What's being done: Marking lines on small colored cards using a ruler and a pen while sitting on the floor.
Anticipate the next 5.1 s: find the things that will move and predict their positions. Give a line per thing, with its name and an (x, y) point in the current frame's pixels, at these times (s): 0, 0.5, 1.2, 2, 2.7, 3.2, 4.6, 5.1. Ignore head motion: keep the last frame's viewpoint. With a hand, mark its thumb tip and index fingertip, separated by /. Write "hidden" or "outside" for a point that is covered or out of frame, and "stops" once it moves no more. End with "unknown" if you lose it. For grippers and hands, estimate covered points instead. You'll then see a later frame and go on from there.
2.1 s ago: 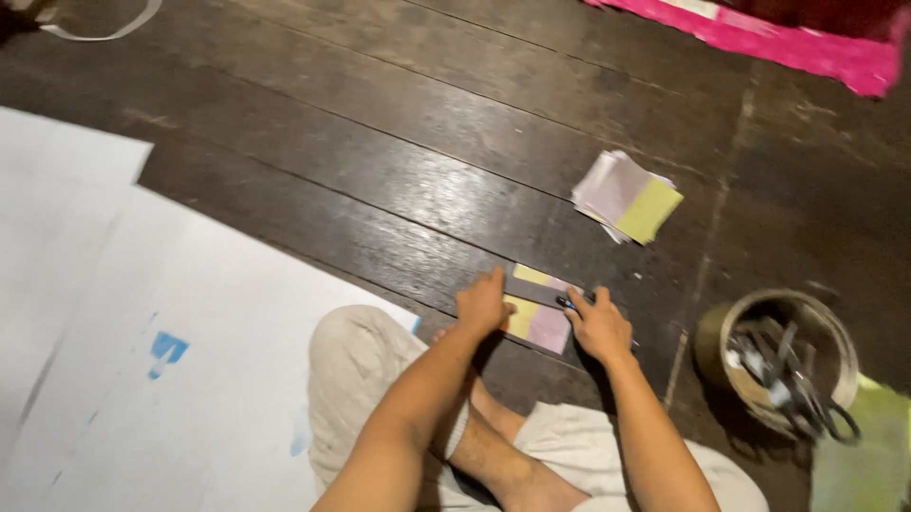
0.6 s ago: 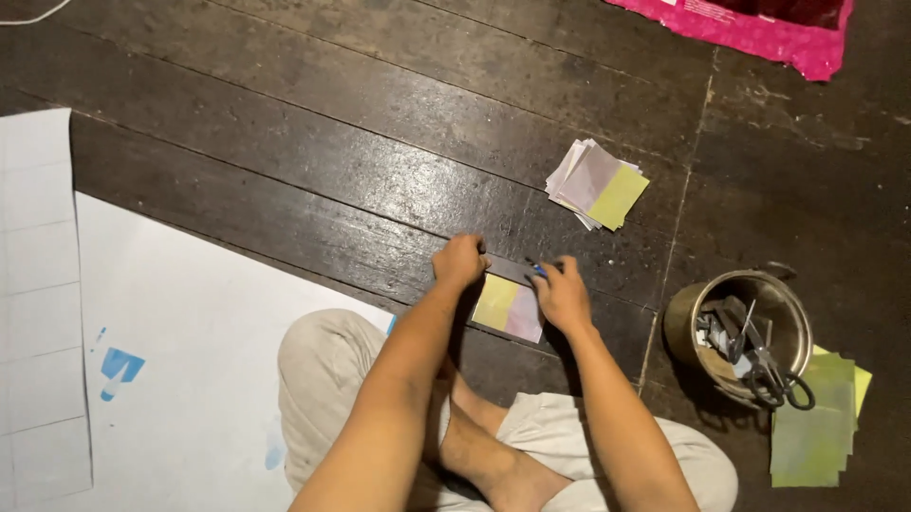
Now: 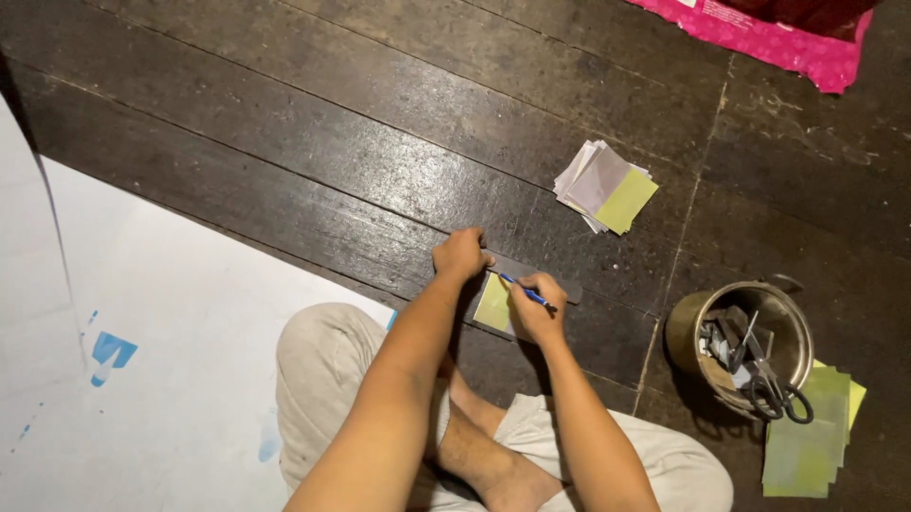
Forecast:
dark metal ruler: (524, 273) (523, 273) (522, 275) (516, 276) (514, 277) (515, 274) (609, 320) (602, 314)
blue pen: (530, 293) (517, 288) (522, 293) (533, 299) (532, 299) (556, 307) (625, 340) (618, 336)
pink and yellow-green card: (504, 304) (504, 304) (504, 304) (504, 304) (504, 304) (504, 304) (492, 328) (505, 311)
left hand: (488, 261)/(482, 247) (486, 260)/(480, 248) (485, 263)/(479, 248) (481, 264)/(477, 252) (479, 263)/(474, 250) (481, 262)/(473, 249) (485, 357)/(486, 314) (527, 332)/(504, 296)
right hand: (515, 287)/(522, 288) (504, 282)/(512, 287) (510, 284)/(515, 289) (518, 290)/(524, 292) (521, 292)/(524, 294) (543, 299)/(547, 301) (597, 334)/(618, 332) (588, 330)/(612, 329)

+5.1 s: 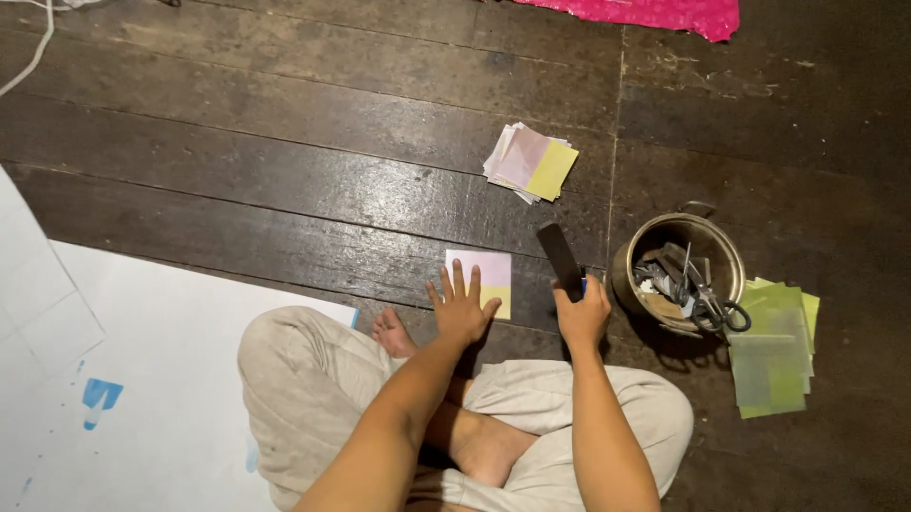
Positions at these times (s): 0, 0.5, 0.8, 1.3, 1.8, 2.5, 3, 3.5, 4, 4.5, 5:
dark metal ruler: (565, 267) (568, 253) (555, 255) (517, 268) (504, 257) stops
blue pen: (584, 284) (581, 282) (574, 285) (538, 273) (529, 268) (545, 253) (513, 271) (509, 271) (518, 275) (524, 276) (508, 273)
pink and yellow-green card: (478, 284) (486, 279) (490, 281) (501, 281) stops
left hand: (499, 298)/(475, 271) (498, 294)/(481, 259) (495, 292)/(482, 259) (503, 294)/(464, 249) (502, 293)/(471, 255) (467, 252)/(461, 242) stops
right hand: (555, 285)/(577, 279) (557, 281)/(577, 271) (551, 286)/(571, 268) (530, 279)/(530, 262) (521, 273)/(521, 258) (532, 251)/(535, 258) (497, 272)/(508, 269) (497, 271)/(504, 272) (505, 273)/(508, 272) (509, 275)/(514, 274) (495, 272)/(502, 270)

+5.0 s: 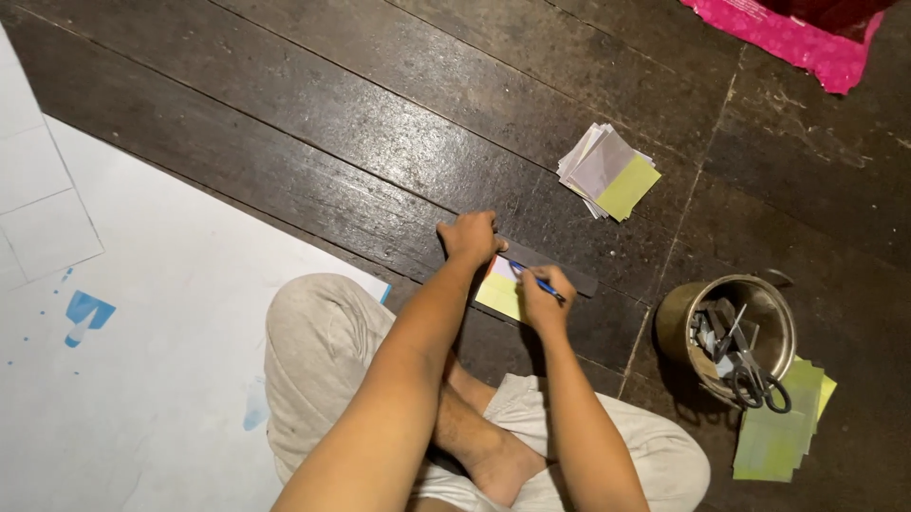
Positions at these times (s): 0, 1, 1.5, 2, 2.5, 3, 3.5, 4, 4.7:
dark metal ruler: (535, 262) (545, 259) (546, 281) hidden hidden hidden hidden hidden hidden
blue pen: (537, 280) (594, 302) (621, 342) (572, 303) (556, 295) (611, 331) (634, 396) (636, 411) (645, 411)
pink and yellow-green card: (511, 289) (511, 289) (511, 289) (529, 284) (534, 277) (562, 311) (581, 362) (585, 380) (588, 390)
left hand: (501, 243)/(493, 231) (510, 238)/(501, 225) (509, 291)/(508, 265) (524, 287)/(499, 245) (532, 283)/(490, 236) (539, 292)/(536, 269) (555, 331)/(551, 286) (554, 341)/(552, 292) (541, 347)/(552, 291)
right hand: (524, 276)/(531, 275) (582, 294)/(582, 295) (640, 319)/(636, 309) (549, 313)/(573, 298) (530, 311)/(560, 282) (576, 320)/(585, 330) (602, 374)/(611, 377) (609, 384)/(619, 386) (626, 389)/(635, 397)

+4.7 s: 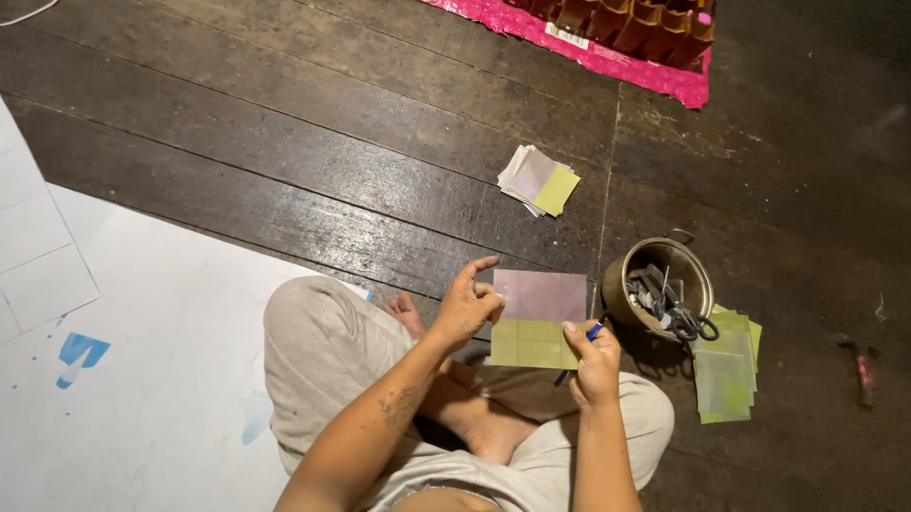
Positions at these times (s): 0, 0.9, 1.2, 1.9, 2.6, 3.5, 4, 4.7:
dark metal ruler: hidden hidden hidden (529, 357) hidden (589, 301) (581, 294) (501, 272)
blue pen: (588, 338) (591, 357) (570, 367) (748, 477) (547, 384) (595, 331) (585, 324) (529, 294)
pink and yellow-green card: (538, 320) (542, 335) (521, 340) (785, 419) (727, 387) stops
pink and yellow-green card: (544, 182) (544, 182) (544, 182) (544, 182) (519, 207) (493, 261) (469, 290) (483, 280)
left hand: (497, 304)/(497, 261) (527, 317)/(517, 317) (493, 314)/(498, 318) (491, 355)/(497, 332) (504, 218)/(498, 196) (472, 279)/(457, 247) (446, 302)/(449, 276) (458, 294)/(438, 254)
right hand: (570, 325)/(578, 331) (572, 345)/(579, 348) (553, 364)/(552, 351) (770, 442)/(795, 456) (515, 387)/(517, 351) (572, 328)/(593, 322) (567, 321)/(584, 315) (511, 290)/(513, 274)

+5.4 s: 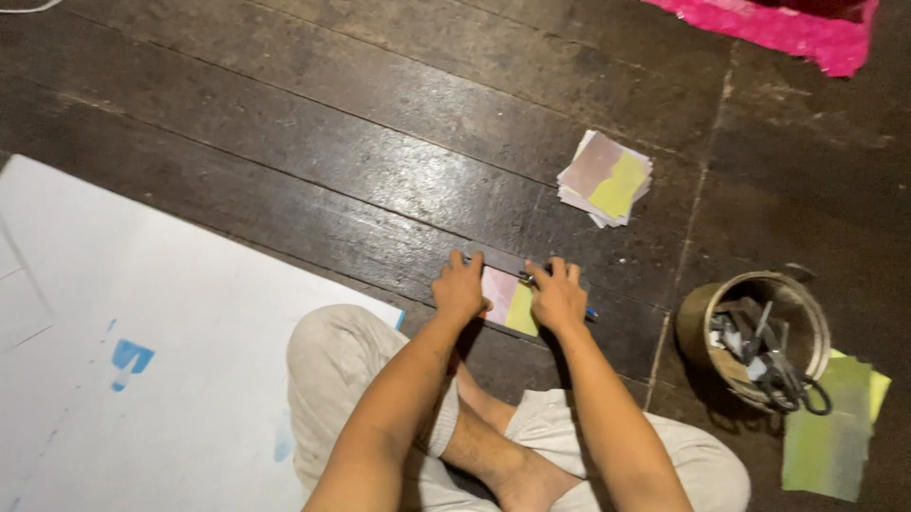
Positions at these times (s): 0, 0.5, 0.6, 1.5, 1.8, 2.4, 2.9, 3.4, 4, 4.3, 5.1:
dark metal ruler: (512, 266) (511, 278) (510, 277) (516, 284) (517, 283) (517, 277) (515, 278) (511, 278) (515, 288) (530, 333) (588, 306)
blue pen: (558, 296) (559, 307) (551, 289) (508, 300) (515, 299) (567, 318) (551, 308) (512, 285) (624, 339) (554, 335) (604, 330)
pink and yellow-green card: (508, 296) (508, 296) (508, 296) (508, 296) (508, 296) (508, 296) (508, 296) (508, 296) (508, 296) (508, 296) (471, 308)
left hand: (488, 309)/(476, 258) (470, 265)/(466, 251) (468, 263)/(465, 249) (470, 264)/(467, 249) (473, 268)/(467, 250) (469, 261)/(465, 244) (470, 263)/(463, 244) (468, 264)/(464, 246) (474, 294)/(470, 258) (493, 330)/(495, 317) (487, 349)/(486, 293)
right hand: (534, 289)/(529, 272) (534, 300)/(532, 273) (546, 290)/(546, 274) (494, 295)/(501, 299) (500, 293)/(509, 298) (554, 304)/(563, 311) (537, 301)/(544, 301) (490, 282)/(497, 280) (612, 319)/(610, 311) (553, 349)/(547, 316) (584, 336)/(605, 325)

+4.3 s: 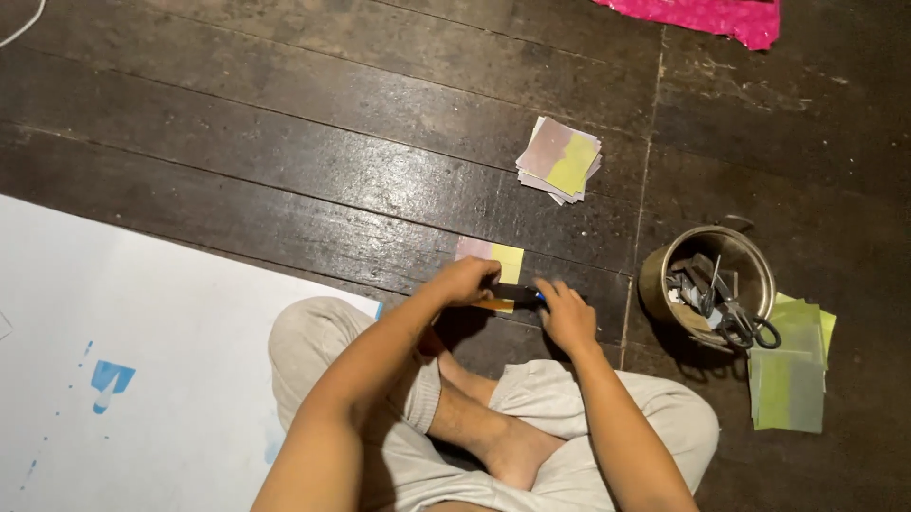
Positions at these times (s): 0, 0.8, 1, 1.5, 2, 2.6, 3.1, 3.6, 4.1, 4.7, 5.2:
dark metal ruler: (521, 294) (571, 266) (573, 260) (570, 260) (518, 260) (507, 250) (512, 257) (515, 262) (515, 261) (515, 258) (510, 251)
blue pen: (544, 300) (589, 291) (590, 288) (589, 285) (557, 277) (548, 270) (561, 247) (501, 275) (554, 290) (556, 284) (513, 264)
pink and yellow-green card: (487, 270) (466, 278) (478, 275) (487, 269) (501, 267) (494, 281) stops
left hand: (487, 298)/(489, 285) (482, 315)/(479, 265) (508, 292)/(481, 261) (510, 263)/(476, 242) (498, 270)/(464, 231) (500, 270)/(475, 243) (471, 252)/(462, 241) (474, 255)/(466, 242) (469, 255)/(462, 242) (467, 251)/(462, 238) (465, 245)/(461, 233)
right hand: (544, 313)/(537, 283) (571, 298)/(589, 287) (571, 294)/(590, 283) (571, 291)/(589, 276) (548, 283)/(545, 260) (524, 266)/(528, 251) (549, 248)/(542, 244) (488, 274)/(497, 274) (540, 285)/(545, 286) (540, 280)/(546, 280) (496, 266)/(502, 266)

